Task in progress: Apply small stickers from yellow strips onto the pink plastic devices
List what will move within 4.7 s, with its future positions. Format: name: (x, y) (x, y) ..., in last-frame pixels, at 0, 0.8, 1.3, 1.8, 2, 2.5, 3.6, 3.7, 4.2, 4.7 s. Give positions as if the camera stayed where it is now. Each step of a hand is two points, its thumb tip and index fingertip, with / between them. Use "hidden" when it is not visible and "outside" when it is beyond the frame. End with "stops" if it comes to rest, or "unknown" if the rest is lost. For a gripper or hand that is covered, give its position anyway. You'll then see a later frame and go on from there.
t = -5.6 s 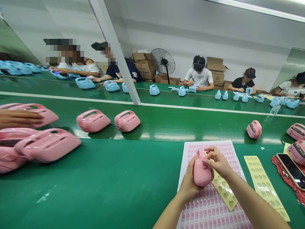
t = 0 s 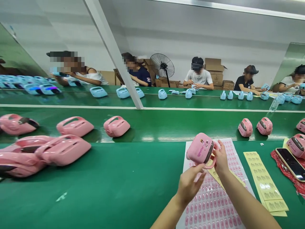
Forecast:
pink plastic device with handle: (201, 149) (196, 165) (194, 167) (193, 166) (192, 166) (185, 162) (206, 160) (219, 150) (253, 146) (255, 148)
left hand: (202, 171)/(199, 165) (189, 163)/(188, 153) (186, 165)/(185, 156) (185, 165)/(183, 157) (184, 165)/(183, 158) (172, 162)/(178, 152) (194, 165)/(196, 155) (199, 164)/(198, 156) (207, 155)/(203, 143) (210, 157)/(208, 143)
right hand: (212, 151)/(217, 140) (203, 158)/(205, 161) (200, 163)/(201, 166) (200, 165)/(199, 168) (200, 172)/(196, 176) (216, 152)/(216, 155) (215, 145)/(213, 142) (227, 144)/(225, 138) (260, 146)/(260, 139) (229, 144)/(230, 139)

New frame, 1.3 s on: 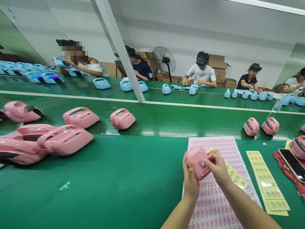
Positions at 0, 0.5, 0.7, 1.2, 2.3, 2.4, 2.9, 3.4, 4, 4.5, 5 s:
pink plastic device with handle: (198, 163) (197, 162) (196, 162) (188, 158) (209, 156) (223, 147) (257, 145) stops
left hand: (189, 160)/(187, 151) (189, 161)/(185, 153) (187, 160)/(185, 153) (175, 157)/(181, 148) (197, 161)/(198, 151) (202, 160)/(200, 152) (209, 152)/(205, 140) (212, 154)/(210, 140) (213, 156)/(210, 144) (214, 149)/(208, 147) (217, 146)/(215, 141)
right hand: (203, 159)/(204, 163) (203, 162)/(202, 165) (203, 168)/(199, 171) (218, 150)/(217, 152) (218, 142)/(216, 140) (231, 142)/(228, 136) (263, 145)/(263, 139) (231, 142)/(232, 138) (233, 145)/(233, 138) (231, 145)/(231, 141) (231, 144)/(231, 144)

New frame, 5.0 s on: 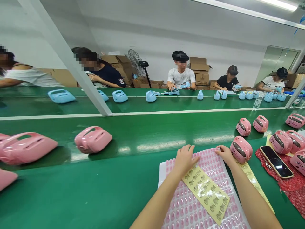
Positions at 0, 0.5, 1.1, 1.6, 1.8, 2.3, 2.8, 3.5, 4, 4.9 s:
pink plastic device with handle: (241, 149) (241, 149) (241, 149) (241, 149) (241, 149) (241, 149) (241, 149) (196, 174) (171, 172) (174, 179)
white sheet of pink stickers: (198, 192) (198, 194) (201, 191) (195, 195) (186, 206) stops
yellow sticker strip: (206, 191) (206, 191) (206, 191) (206, 191) (206, 191) (206, 191) (189, 187) (185, 203) stops
left hand: (200, 156)/(197, 150) (210, 152)/(208, 151) (191, 147)/(186, 155) (186, 151)/(186, 149) (203, 164)/(201, 154) (194, 159)/(193, 152) (182, 160)/(179, 153) (185, 184)/(197, 160) (157, 175)/(169, 164) (162, 181)/(177, 166)
right hand: (215, 151)/(216, 150) (214, 151)/(214, 151) (216, 148)/(218, 151) (215, 151)/(213, 145) (207, 156)/(204, 150) (204, 157)/(204, 149) (223, 148)/(222, 141) (207, 151)/(205, 151) (217, 143)/(215, 145) (185, 170)/(185, 175)

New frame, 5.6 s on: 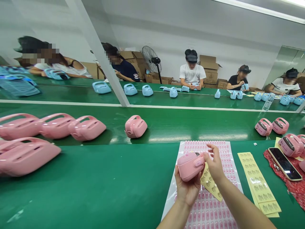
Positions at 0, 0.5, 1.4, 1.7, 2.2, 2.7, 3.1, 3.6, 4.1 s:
pink plastic device with handle: (191, 165) (189, 165) (206, 172) (205, 172) (206, 172) (205, 171) (198, 168) (193, 164) (194, 164)
left hand: (180, 167)/(192, 157) (180, 166)/(192, 156) (208, 185)/(202, 159) (209, 184)/(203, 158) (209, 184)/(202, 158) (208, 182)/(201, 159) (187, 168)/(196, 153) (184, 162)/(196, 156) (184, 160)/(196, 157)
right hand: (207, 152)/(208, 145) (224, 142)/(222, 142) (205, 164)/(205, 167) (206, 164)/(205, 167) (207, 166)/(203, 166) (204, 167)/(208, 146) (211, 152)/(209, 148) (204, 163)/(202, 164) (205, 162)/(204, 170)

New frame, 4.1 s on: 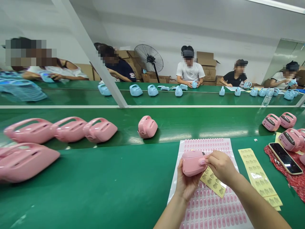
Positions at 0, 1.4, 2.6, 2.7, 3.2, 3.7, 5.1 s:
pink plastic device with handle: (194, 163) (239, 124) (245, 125) stops
pink plastic device with handle: (148, 127) (148, 127) (148, 127) (148, 127) (159, 124) (194, 146) (188, 167)
yellow sticker strip: (211, 180) (211, 180) (202, 174) (207, 177) stops
left hand: (184, 159)/(196, 155) (209, 177)/(213, 175) (204, 175)/(208, 166) (190, 155)/(189, 147) (160, 121)/(161, 123) (202, 164)/(203, 159) (185, 162)/(182, 152)
right hand: (206, 160)/(204, 168) (242, 123)/(245, 119) (206, 151)/(206, 153) (205, 152)/(205, 154) (201, 153)/(200, 152) (205, 146)/(210, 136) (197, 163)/(199, 165)

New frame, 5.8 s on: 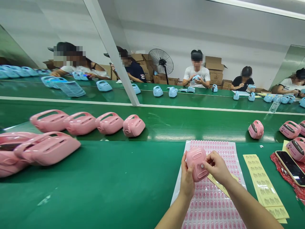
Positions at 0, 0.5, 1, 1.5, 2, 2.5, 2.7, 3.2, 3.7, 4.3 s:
pink plastic device with handle: (197, 164) (197, 164) (197, 164) (190, 161) (184, 157) (187, 159) (188, 158) (186, 161) stops
left hand: (192, 161)/(187, 151) (191, 160)/(187, 152) (191, 161)/(186, 152) (182, 156)/(188, 151) (175, 156)/(181, 147) (175, 157)/(186, 148) (176, 159)/(187, 150) (176, 162)/(188, 151) (177, 163)/(191, 151) (178, 163)/(192, 153)
right hand: (202, 163)/(205, 166) (203, 163)/(205, 165) (204, 161)/(205, 165) (214, 152)/(214, 155) (211, 158)/(210, 160) (228, 141)/(227, 142) (220, 144)/(219, 146) (194, 157)/(194, 162) (196, 159)/(193, 163) (197, 158)/(195, 164)

